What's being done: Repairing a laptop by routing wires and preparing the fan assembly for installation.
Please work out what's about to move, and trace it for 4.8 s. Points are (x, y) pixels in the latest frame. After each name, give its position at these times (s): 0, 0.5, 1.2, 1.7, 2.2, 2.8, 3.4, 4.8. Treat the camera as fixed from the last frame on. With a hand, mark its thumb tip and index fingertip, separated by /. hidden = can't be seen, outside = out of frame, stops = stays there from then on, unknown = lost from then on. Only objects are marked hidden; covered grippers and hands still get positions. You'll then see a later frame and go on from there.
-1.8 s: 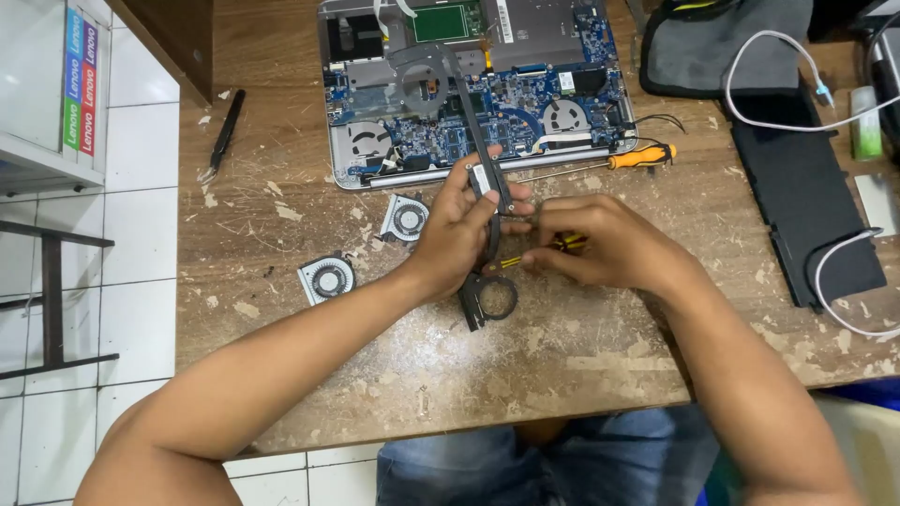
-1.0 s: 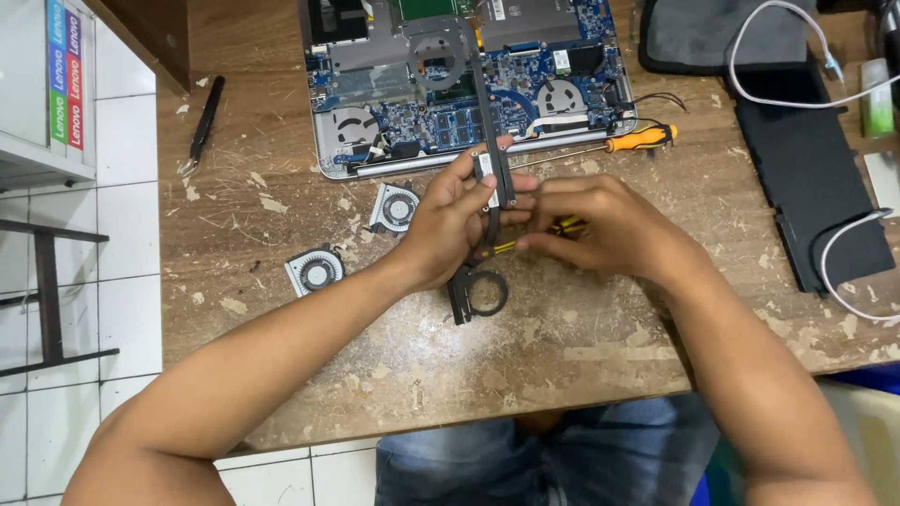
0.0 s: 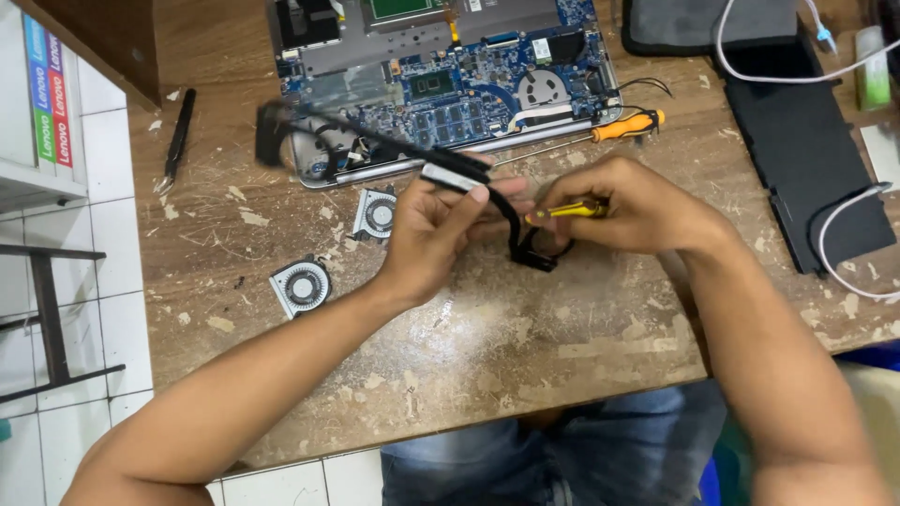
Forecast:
black laptop heatsink assembly: (429, 157) (430, 211) (435, 216) (433, 208) (428, 202) (424, 197) (425, 196) (380, 224)
small yellow and black brush: (570, 211) (584, 188) (593, 188) (586, 193) (586, 192) (593, 198) (615, 197) (566, 216)
left hand: (479, 184)/(491, 154) (484, 202)/(522, 210) (491, 212)/(540, 210) (483, 205)/(531, 214) (477, 196)/(527, 190) (473, 192)/(521, 188) (471, 191)/(516, 185) (504, 223)/(502, 202)
right hand: (550, 231)/(538, 232) (554, 207)/(560, 217) (568, 181)/(580, 190) (559, 192)/(593, 197) (556, 197)/(593, 199) (569, 202)/(607, 195) (586, 208)/(640, 199) (549, 233)/(557, 224)

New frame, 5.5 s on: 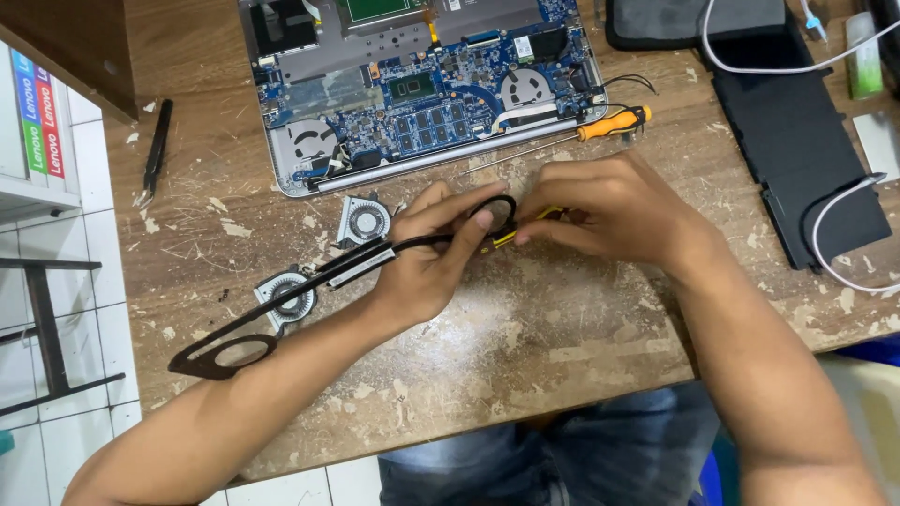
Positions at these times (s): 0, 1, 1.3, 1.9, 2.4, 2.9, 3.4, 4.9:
small yellow and black brush: (536, 221) (536, 216) (521, 227) (563, 212) (594, 199) (589, 201) (592, 195) (554, 209)
left hand: (483, 216)/(497, 187) (444, 193)/(469, 160) (441, 190)/(474, 166) (453, 195)/(485, 168) (483, 217)/(492, 173) (487, 219)/(503, 181) (477, 216)/(512, 206) (475, 205)/(518, 198)
right hand: (516, 235)/(520, 226) (521, 227)/(518, 208) (499, 238)/(513, 230) (542, 224)/(554, 216) (566, 223)/(578, 214) (563, 228)/(572, 222) (558, 212)/(576, 212) (527, 216)/(543, 216)

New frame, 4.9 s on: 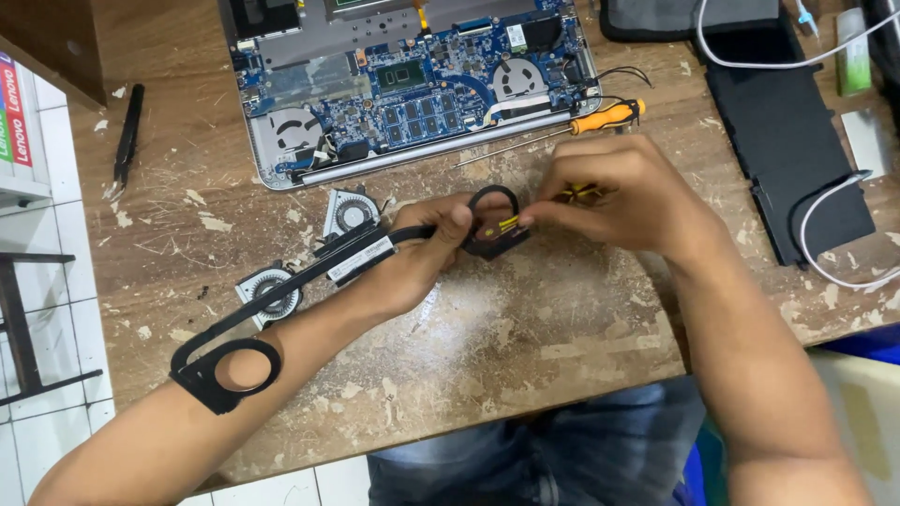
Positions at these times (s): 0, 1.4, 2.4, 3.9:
small yellow and black brush: (548, 207) (545, 229) (556, 185) (582, 194)
left hand: (468, 202)/(512, 194) (514, 276)/(520, 201) (512, 261)/(517, 206) (507, 261)/(512, 193)
right hand: (521, 213)/(538, 214) (519, 239)/(541, 241) (536, 188)/(560, 197) (555, 204)/(583, 205)

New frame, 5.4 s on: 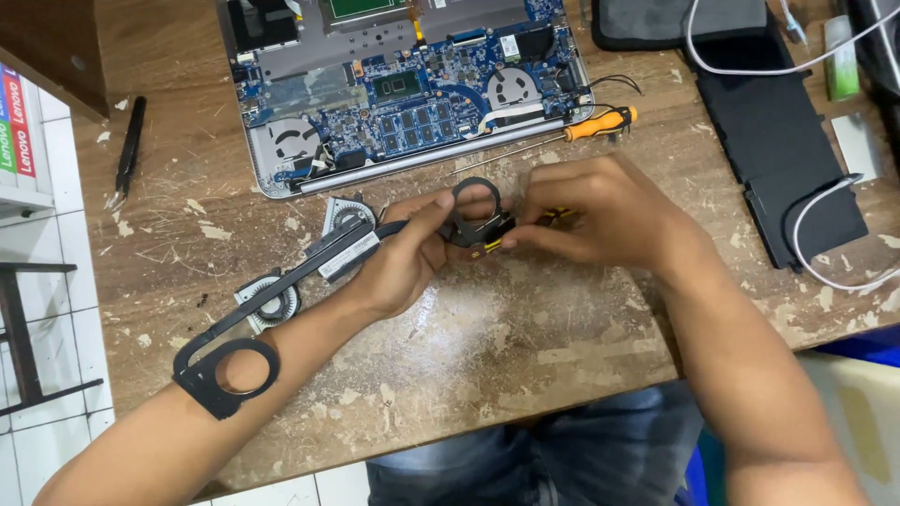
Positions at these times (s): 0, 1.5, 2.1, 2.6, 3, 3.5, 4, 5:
small yellow and black brush: (527, 228) (529, 221) (552, 209) (568, 203) (575, 198) (563, 192) (562, 208) (522, 204)
left hand: (448, 197)/(489, 187) (449, 197)/(489, 187) (446, 193)/(491, 186) (495, 242)/(497, 188) (496, 262)/(502, 195) (497, 267)/(502, 203) (489, 254)/(499, 196) (464, 236)/(510, 198)
right hand: (509, 238)/(528, 230) (510, 238)/(536, 227) (534, 225)/(558, 217) (549, 218)/(564, 215) (555, 218)/(573, 217) (542, 203)/(561, 205) (538, 230)/(577, 217) (504, 205)/(527, 209)

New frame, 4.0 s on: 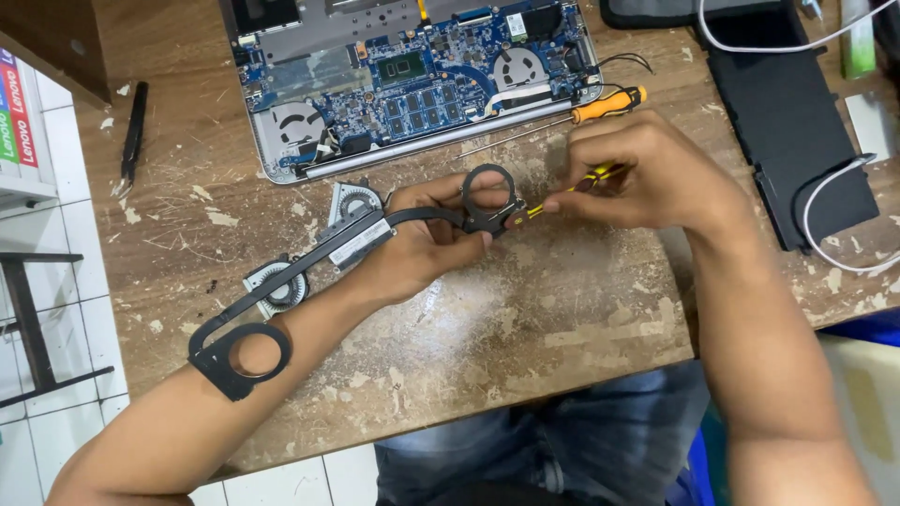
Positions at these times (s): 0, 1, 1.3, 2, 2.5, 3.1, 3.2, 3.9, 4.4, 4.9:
black laptop heatsink assembly: (349, 236) (349, 240) (353, 234) (349, 230) (353, 230) (374, 229) (376, 228) (367, 222) (377, 242) (365, 231)
small yellow and black brush: (568, 191) (527, 188) (531, 198) (532, 197) (535, 203) (557, 203) (558, 192) (556, 185) (548, 185) (560, 169)
left hand: (494, 239)/(504, 180) (470, 221)/(515, 181) (470, 224)/(518, 179) (481, 228)/(520, 197) (501, 258)/(517, 149) (527, 241)/(531, 158) (525, 240)/(527, 158) (524, 244)/(527, 176) (528, 253)/(521, 162) (517, 225)/(513, 161)
right hand: (544, 213)/(582, 199) (509, 189)/(532, 192) (514, 200)/(538, 201) (511, 203)/(541, 195) (520, 207)/(543, 203) (539, 216)/(561, 209) (535, 203)/(559, 199) (528, 192)/(554, 187) (528, 192)/(550, 191) (539, 167)/(555, 175)

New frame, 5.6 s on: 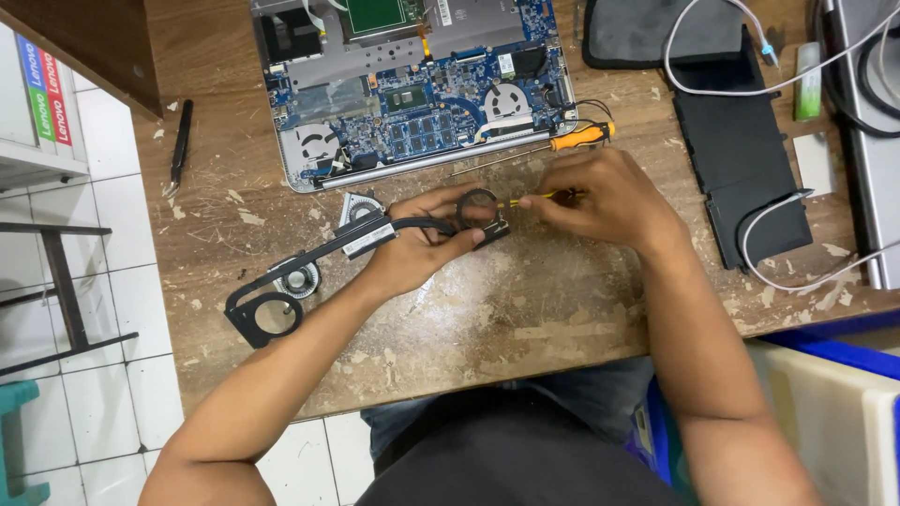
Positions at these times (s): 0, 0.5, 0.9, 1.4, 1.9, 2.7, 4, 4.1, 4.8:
small yellow and black brush: (544, 198) (537, 197) (529, 199) (547, 197) (527, 217) (514, 227) stops
left hand: (486, 233)/(484, 181) (489, 242)/(493, 190) (490, 242)/(495, 190) (476, 218)/(479, 179) (455, 195)/(484, 185) (468, 198)/(493, 207) (480, 198)/(497, 220) (474, 194)/(495, 218) (465, 189)/(489, 212)
right hand: (519, 201)/(537, 211) (516, 202)/(529, 205) (504, 208)/(521, 199) (522, 205)/(536, 198) (508, 228)/(522, 219) (496, 238)/(516, 225) stops

